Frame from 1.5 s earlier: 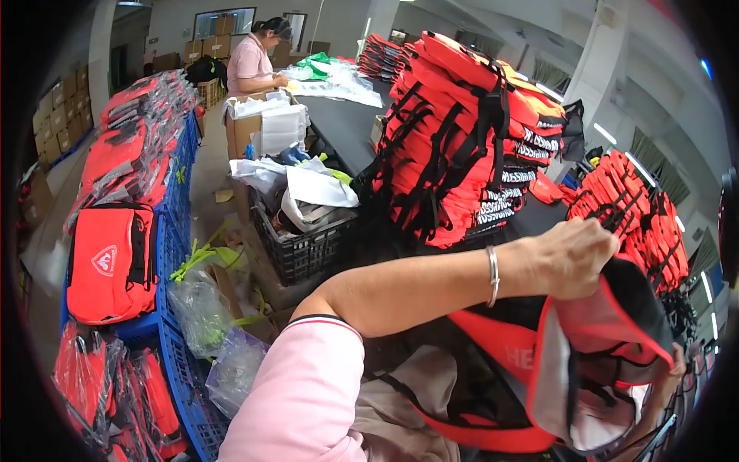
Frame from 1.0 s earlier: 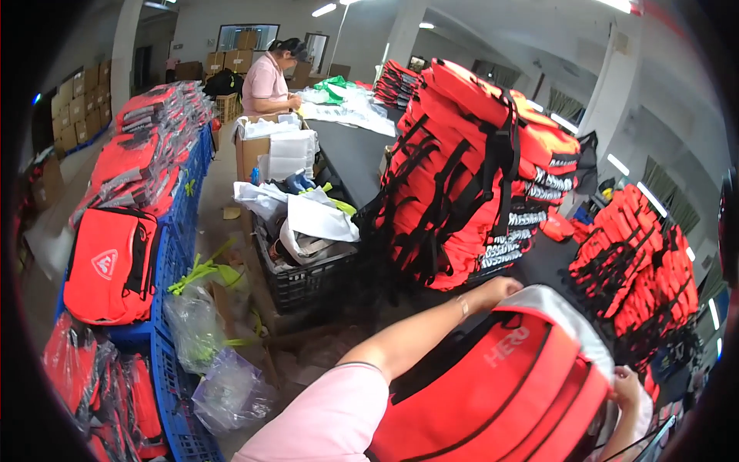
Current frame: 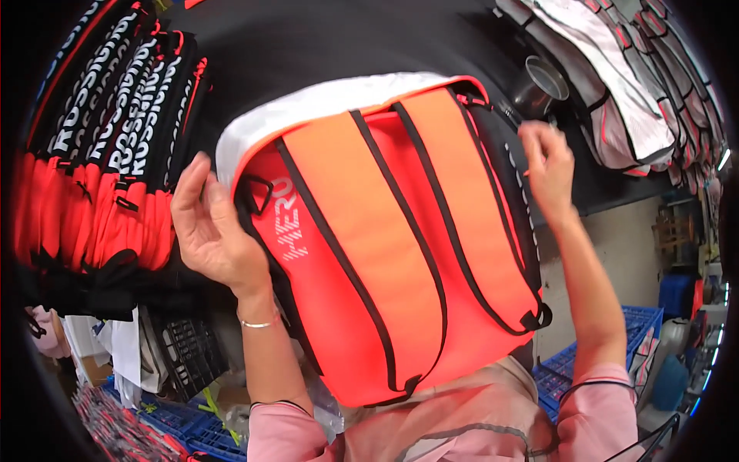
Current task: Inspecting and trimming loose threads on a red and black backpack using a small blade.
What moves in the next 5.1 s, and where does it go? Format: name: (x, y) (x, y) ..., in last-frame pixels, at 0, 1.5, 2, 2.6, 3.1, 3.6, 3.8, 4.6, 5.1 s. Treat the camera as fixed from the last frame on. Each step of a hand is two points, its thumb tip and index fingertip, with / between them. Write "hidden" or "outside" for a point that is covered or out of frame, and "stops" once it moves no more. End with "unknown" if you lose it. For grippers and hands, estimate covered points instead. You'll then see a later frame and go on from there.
red and black backpack: (387, 243) (487, 361) (432, 319) (497, 347) (483, 325) (488, 311) (492, 313) (489, 315) (484, 313)
left hand: (224, 183)/(214, 164) (515, 242)/(615, 215) (471, 436)/(464, 424) (515, 390)/(498, 300) (488, 368)/(476, 350) (495, 334)/(481, 281) (498, 328)/(478, 279) (529, 317)/(496, 245) (536, 288)/(516, 247)
right hand: (523, 134)/(523, 131) (582, 208)/(624, 190) (509, 396)/(501, 394) (516, 220)/(506, 235) (408, 233)/(431, 212) (442, 198)/(442, 183) (434, 194)/(435, 174) (489, 158)/(462, 151) (472, 145)/(463, 148)

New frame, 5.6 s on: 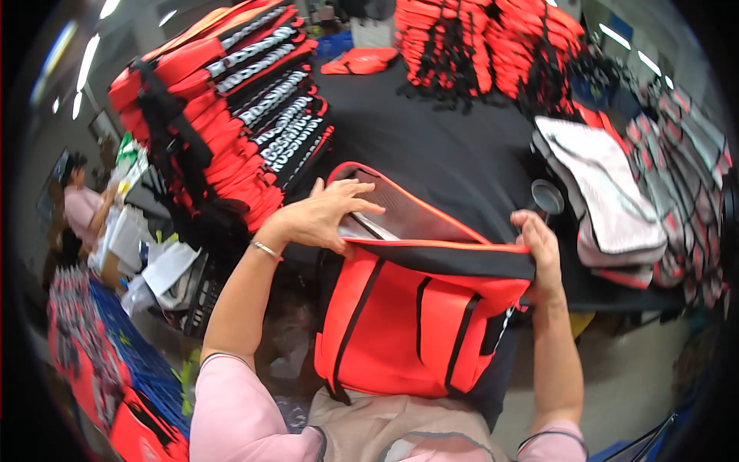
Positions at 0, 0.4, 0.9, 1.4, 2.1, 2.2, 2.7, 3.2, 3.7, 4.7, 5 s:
red and black backpack: (416, 300) (411, 286) (399, 298) (390, 313) (387, 351) (387, 323) (433, 292) (421, 270) (424, 259) (426, 285) (412, 293)
left hand: (350, 256)/(379, 207) (373, 194)/(378, 166) (395, 196)/(385, 163) (403, 222)/(404, 214) (411, 366)/(444, 315) (401, 330)/(433, 274) (403, 230)/(412, 246) (321, 208)/(324, 175) (360, 152)/(355, 141) (390, 137)/(369, 118) (390, 174)/(386, 164)
right hand: (530, 219)/(517, 218) (541, 209)/(541, 203) (457, 201)/(426, 168) (442, 215)/(422, 203) (460, 309)/(471, 305) (419, 244)/(436, 234) (405, 182)/(422, 190) (492, 227)/(499, 207) (477, 145)/(483, 136) (452, 144)/(455, 146) (441, 176)/(456, 169)

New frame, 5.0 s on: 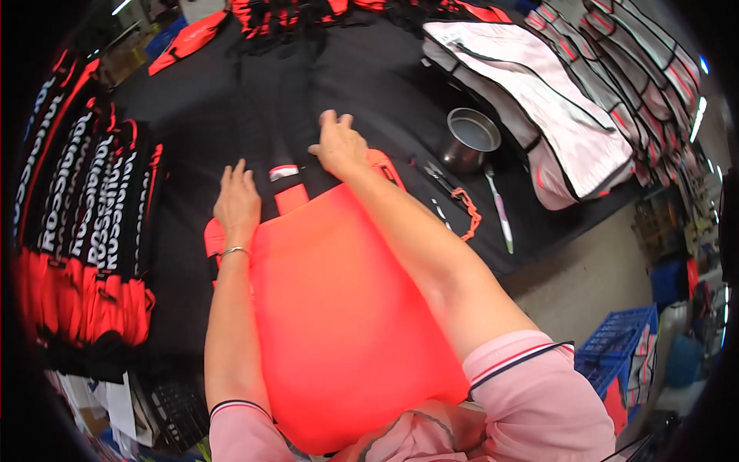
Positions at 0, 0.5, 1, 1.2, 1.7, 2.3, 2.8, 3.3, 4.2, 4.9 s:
red and black backpack: (341, 306) (363, 308) (362, 339) (367, 344) (366, 345) (367, 348) (369, 348) (366, 347) stops
thread snips with orange cord: (440, 179) (437, 173) (407, 154) (392, 175) (427, 200) (423, 207) (398, 216) (390, 233) (373, 218) (379, 206)
left hand: (247, 174)/(240, 161) (328, 187)/(321, 167) (376, 276)/(371, 257) (380, 278)/(375, 259) (380, 251)/(376, 238) (383, 246)/(375, 245) (368, 253)/(366, 252) (368, 250)/(366, 249) (342, 248)/(340, 244) (348, 249)/(341, 244)
right hand: (313, 145)/(330, 127) (447, 189)/(447, 180) (417, 172)/(418, 156) (388, 209)/(392, 177) (408, 234)/(414, 191) (408, 235)/(413, 193) (403, 228)/(403, 201) (396, 239)/(398, 226) (364, 213)/(374, 197) (372, 199)/(381, 191)

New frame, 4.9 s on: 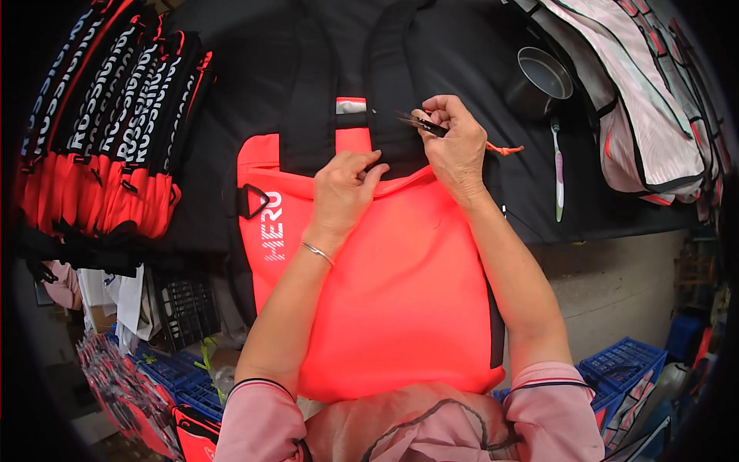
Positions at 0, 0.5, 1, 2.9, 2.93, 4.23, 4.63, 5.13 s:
thread snips with orange cord: (425, 125) (404, 135) (401, 157) (417, 141) (417, 142) (360, 157) (353, 163) (325, 105)
left hand: (382, 163)/(375, 156) (369, 164)/(365, 163) (369, 164)/(364, 165) (335, 174)/(334, 168) (335, 172)/(336, 166) (326, 170)/(321, 170) (325, 167)/(322, 166) (341, 228)/(335, 228)
right hand: (418, 115)/(429, 107) (397, 142)/(416, 118) (402, 165)/(417, 150) (418, 138)/(425, 134) (417, 137)/(425, 133) (357, 166)/(371, 151) (349, 169)/(361, 153) (303, 126)/(329, 109)

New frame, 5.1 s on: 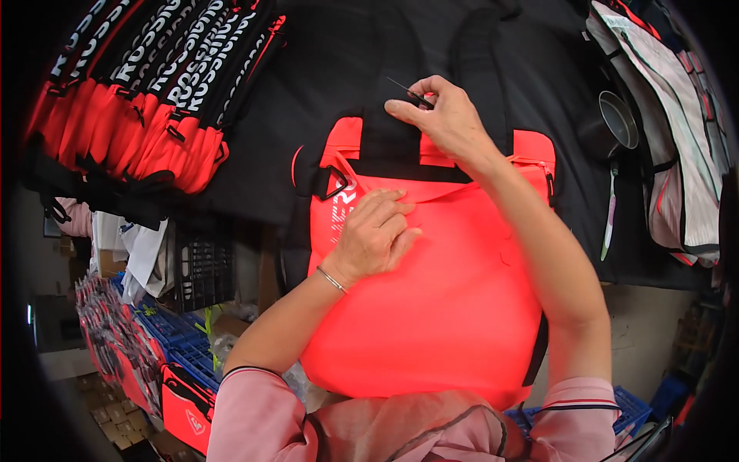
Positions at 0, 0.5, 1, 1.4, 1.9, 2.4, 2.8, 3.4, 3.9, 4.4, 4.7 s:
red and black backpack: (425, 266) (422, 263) (423, 261) (420, 260) (422, 259) (417, 258) (418, 257) (420, 259) (411, 255) (402, 251) (402, 250)
thread snips with orange cord: (416, 97) (420, 120) (424, 121) (420, 121) (398, 135) (377, 156) (384, 157) (421, 121) (397, 143) stops
left hand: (407, 223)/(403, 222) (364, 160)/(365, 155) (360, 159)/(366, 150) (358, 158)/(360, 151) (352, 161)/(355, 155) (355, 165)/(354, 154) (355, 165)/(354, 155) (346, 144)/(352, 146) (365, 145)/(359, 152) stops
right hand: (392, 112)/(416, 101) (408, 120)/(421, 116) (412, 120)/(423, 115) (409, 121)/(420, 114) (395, 140)/(410, 126) (376, 166)/(392, 151) (380, 163)/(396, 150) (406, 117)/(420, 122) (394, 153)/(410, 139) (391, 147)/(403, 137) (392, 147)/(405, 136)

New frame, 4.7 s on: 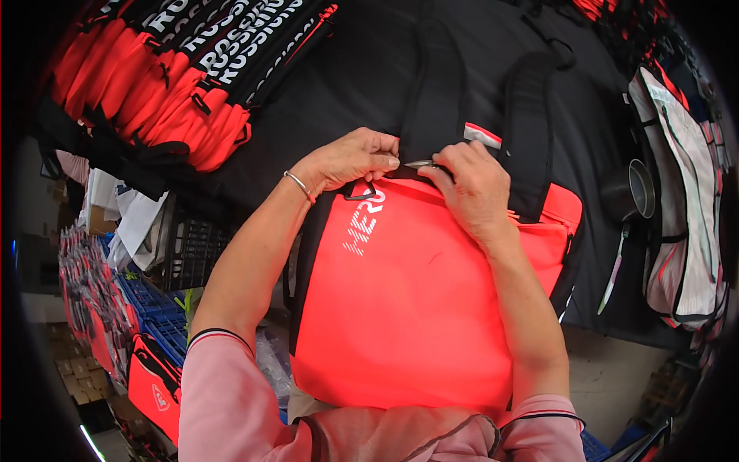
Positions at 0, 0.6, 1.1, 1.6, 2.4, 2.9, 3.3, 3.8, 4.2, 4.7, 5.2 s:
red and black backpack: (418, 277) (418, 278) (419, 279) (417, 279) (417, 278) (417, 277) (416, 277) (418, 277) (418, 277) (430, 283) (434, 285)
thread snips with orange cord: (428, 165) (428, 165) (436, 163) (433, 171) (434, 163) (433, 159) (431, 170) (468, 141) (486, 138) (516, 189) (596, 216)
left hand: (401, 164)/(394, 170) (404, 161)/(393, 167) (405, 161)/(395, 168) (404, 160)/(397, 166) (402, 161)/(395, 169) (407, 160)/(396, 164) (403, 157)/(399, 165) (391, 141)/(384, 147) (257, 155)/(252, 155) (401, 184)/(407, 140) (439, 398)/(475, 364)
right hand: (427, 170)/(444, 164) (430, 172)/(444, 162) (431, 169)/(450, 161) (433, 175)/(449, 165) (430, 169)/(446, 164) (432, 165)/(447, 157) (430, 175)/(447, 168) (458, 142)/(465, 141) (476, 132)/(480, 120) (505, 188)/(496, 189) (593, 223)/(607, 205)

